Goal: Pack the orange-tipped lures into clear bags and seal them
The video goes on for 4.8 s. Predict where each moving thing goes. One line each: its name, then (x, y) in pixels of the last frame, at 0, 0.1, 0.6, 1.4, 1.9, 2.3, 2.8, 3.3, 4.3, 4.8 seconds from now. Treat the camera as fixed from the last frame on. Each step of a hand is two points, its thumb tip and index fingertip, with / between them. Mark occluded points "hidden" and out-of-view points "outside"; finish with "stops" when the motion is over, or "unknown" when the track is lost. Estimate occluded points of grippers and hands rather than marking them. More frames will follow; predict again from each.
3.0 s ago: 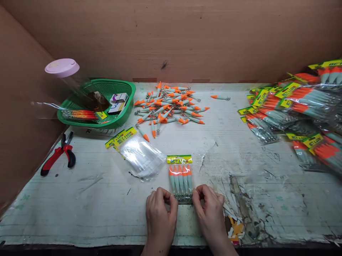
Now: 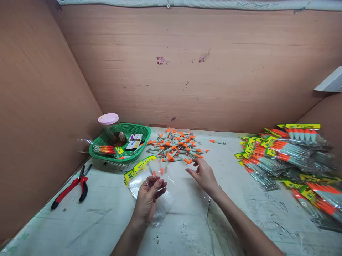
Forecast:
clear lure bag with yellow header: (156, 181) (155, 179) (158, 179) (159, 179) (167, 185) (164, 187) (173, 185) (176, 187) (162, 187) (163, 187)
orange-tipped lure: hidden hidden (205, 178) (220, 202) (215, 199) (192, 236) (178, 197) (172, 191) (160, 194) (160, 194)
orange-tipped lure: hidden hidden hidden (207, 167) (207, 167) (207, 167) (207, 167) (207, 167) (208, 168) (214, 191)
left hand: (163, 181)/(158, 180) (160, 179)/(156, 178) (159, 179)/(156, 178) (160, 180)/(157, 179) (170, 187)/(166, 185) (168, 185)/(164, 189) (178, 193)/(178, 187) (177, 197)/(185, 187) (164, 183)/(171, 178) (164, 183)/(172, 178)
right hand: (185, 169)/(189, 165) (183, 163)/(186, 162) (212, 174)/(211, 179) (220, 189)/(218, 190) (224, 217)/(214, 211) outside (192, 224)/(183, 212) (190, 222)/(179, 214) (218, 175)/(213, 174) (235, 204)/(225, 197)

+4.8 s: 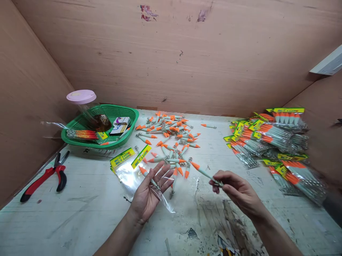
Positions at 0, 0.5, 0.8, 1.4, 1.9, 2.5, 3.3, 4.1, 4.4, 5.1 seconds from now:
clear lure bag with yellow header: (152, 172) (153, 174) (160, 175) (161, 175) (141, 171) (142, 172) (160, 175) (151, 176) (153, 175) (156, 176)
orange-tipped lure: (149, 178) (150, 180) (154, 180) (155, 181) (137, 172) (140, 173) (153, 180) (146, 177) (149, 177) (153, 178)
orange-tipped lure: (204, 173) (192, 198) (169, 184) (160, 175) (140, 167) (143, 169) (157, 176) (150, 173) (153, 172) (157, 175)
orange-tipped lure: (188, 169) (188, 169) (188, 169) (188, 169) (188, 169) (190, 187) (162, 173) (154, 171) (157, 171) (161, 173)
orange-tipped lure: hidden hidden hidden hidden hidden hidden hidden (165, 170) (163, 177) (164, 175)
left hand: (154, 168)/(162, 163) (153, 168)/(162, 163) (160, 172)/(168, 166) (163, 175)/(171, 168) (140, 164)/(145, 155) (144, 164)/(149, 158) (161, 173)/(166, 166) (155, 170)/(158, 163) (157, 170)/(160, 164) (161, 174)/(167, 169)
right hand: (223, 184)/(214, 178) (218, 210)/(204, 203) (183, 203)/(175, 193) (175, 196)/(168, 193) (186, 189)/(182, 188) (202, 212)/(194, 204) (178, 199)/(169, 192) (184, 178)/(176, 168) (177, 188)/(172, 182) (178, 188)/(174, 185)

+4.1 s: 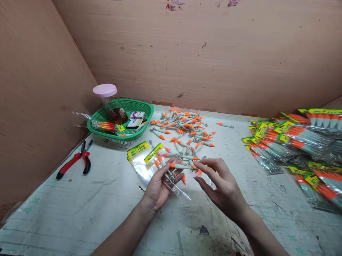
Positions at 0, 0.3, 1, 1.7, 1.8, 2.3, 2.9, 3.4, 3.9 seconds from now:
orange-tipped lure: (161, 170) (164, 170) (167, 172) (159, 171) stops
orange-tipped lure: (165, 167) (167, 166) (171, 169) (162, 167) stops
orange-tipped lure: (168, 165) (171, 166) (175, 168) (165, 163) stops
orange-tipped lure: (182, 166) (179, 172) (180, 170) hidden hidden hidden hidden hidden hidden
orange-tipped lure: hidden hidden (201, 168) (201, 168) (201, 168) (201, 180) (206, 185) (200, 185) (219, 183)
left hand: (170, 164)/(173, 158) (171, 165)/(174, 159) (176, 169)/(181, 165) (169, 164)/(172, 160) (170, 164)/(173, 160) (170, 165)/(174, 160) (168, 163)/(172, 158) (169, 164)/(172, 159) (170, 164)/(173, 161)
right hand: (200, 175)/(193, 165) (193, 184)/(188, 178) (193, 185)/(190, 181) (216, 163)/(205, 153) (212, 164)/(202, 152) (218, 189)/(208, 185) (218, 204)/(205, 197) (200, 204)/(195, 200) (224, 196)/(218, 195)

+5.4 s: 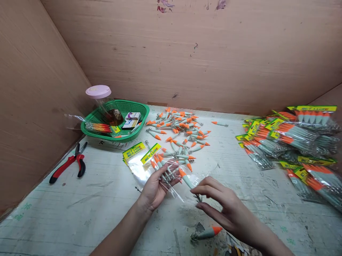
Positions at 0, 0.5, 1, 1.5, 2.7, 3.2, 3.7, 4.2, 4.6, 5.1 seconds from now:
clear lure bag with yellow header: (162, 170) (164, 169) (168, 170) (165, 165) (170, 172) (172, 172) (175, 175) (189, 187) (204, 187) (211, 187)
orange-tipped lure: (158, 171) (159, 171) (162, 173) (160, 170) (164, 177) (165, 178) (168, 180) hidden hidden hidden
orange-tipped lure: (161, 168) (162, 167) (166, 169) (163, 166) (167, 173) (169, 174) (172, 177) hidden hidden hidden
orange-tipped lure: (165, 164) (166, 164) (170, 166) (165, 162) (171, 170) (172, 171) (176, 174) hidden hidden hidden
orange-tipped lure: (207, 233) (207, 233) (207, 233) (207, 233) hidden (186, 177) (184, 173) hidden hidden hidden
orange-tipped lure: (188, 181) (178, 172) (174, 165) (168, 159) (174, 168) (176, 168) (180, 173) hidden hidden hidden
left hand: (167, 165)/(172, 161) (169, 165)/(172, 163) (173, 169)/(175, 163) (163, 162)/(172, 158) (168, 167)/(175, 161) (171, 168)/(177, 162) (175, 172)/(185, 169) (192, 186)/(193, 180) (201, 220)/(190, 188) (218, 209)/(226, 190)
right hand: (200, 204)/(192, 198) (190, 191)/(183, 186) (192, 181)/(186, 180) (209, 208)/(206, 204) unknown

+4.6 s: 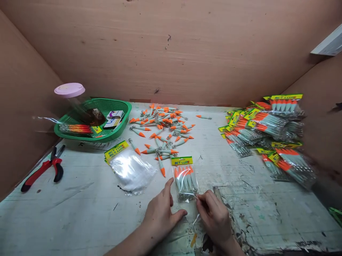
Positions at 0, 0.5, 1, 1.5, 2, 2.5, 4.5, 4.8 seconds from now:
clear lure bag with yellow header: (185, 178) (193, 177) (193, 175) (194, 177) (194, 175) (192, 177) (306, 148) (306, 148)
clear lure bag with yellow header: (128, 166) (128, 166) (128, 166) (128, 166) (128, 166) (128, 166) (117, 158) (162, 169)
left hand: (181, 209)/(173, 180) (198, 197)/(205, 179) (188, 198)/(182, 180) (189, 198)/(181, 181) (187, 201)/(195, 208) (185, 188)/(184, 195) (126, 168)/(123, 171) (167, 183)/(159, 174)
right hand: (201, 199)/(198, 205) (208, 198)/(206, 206) (192, 207)/(189, 208) (231, 198)/(230, 202) (212, 209)/(202, 206) (207, 189)/(205, 196) (258, 183)/(251, 179) (181, 184)/(179, 182)

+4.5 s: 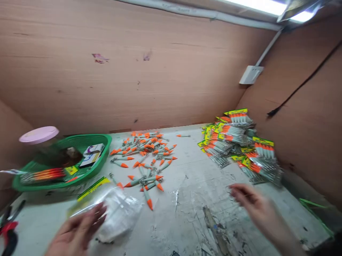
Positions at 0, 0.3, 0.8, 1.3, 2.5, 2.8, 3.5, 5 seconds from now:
clear lure bag with yellow header: (95, 201) (147, 202) (117, 192) (115, 194) (121, 196) (124, 196) (135, 202) (150, 210)
orange-tipped lure: hidden hidden (151, 182) (186, 154) (190, 181) stops
orange-tipped lure: hidden (145, 199) (145, 199) (145, 199) (171, 201) (172, 202) (150, 228) (142, 213)
left hand: (102, 212)/(99, 217) (149, 219)/(142, 208) (115, 188)/(111, 184) (115, 189)/(112, 187) (126, 192)/(123, 189) (128, 192)/(124, 190) (132, 192)/(131, 195) (140, 199)/(148, 189)
right hand: (233, 193)/(229, 190) (162, 216)/(163, 213) (158, 176)/(161, 177) (189, 152)/(191, 154) (176, 193)/(170, 198) (180, 212)/(173, 205) outside/(153, 254) (162, 212)/(157, 215)

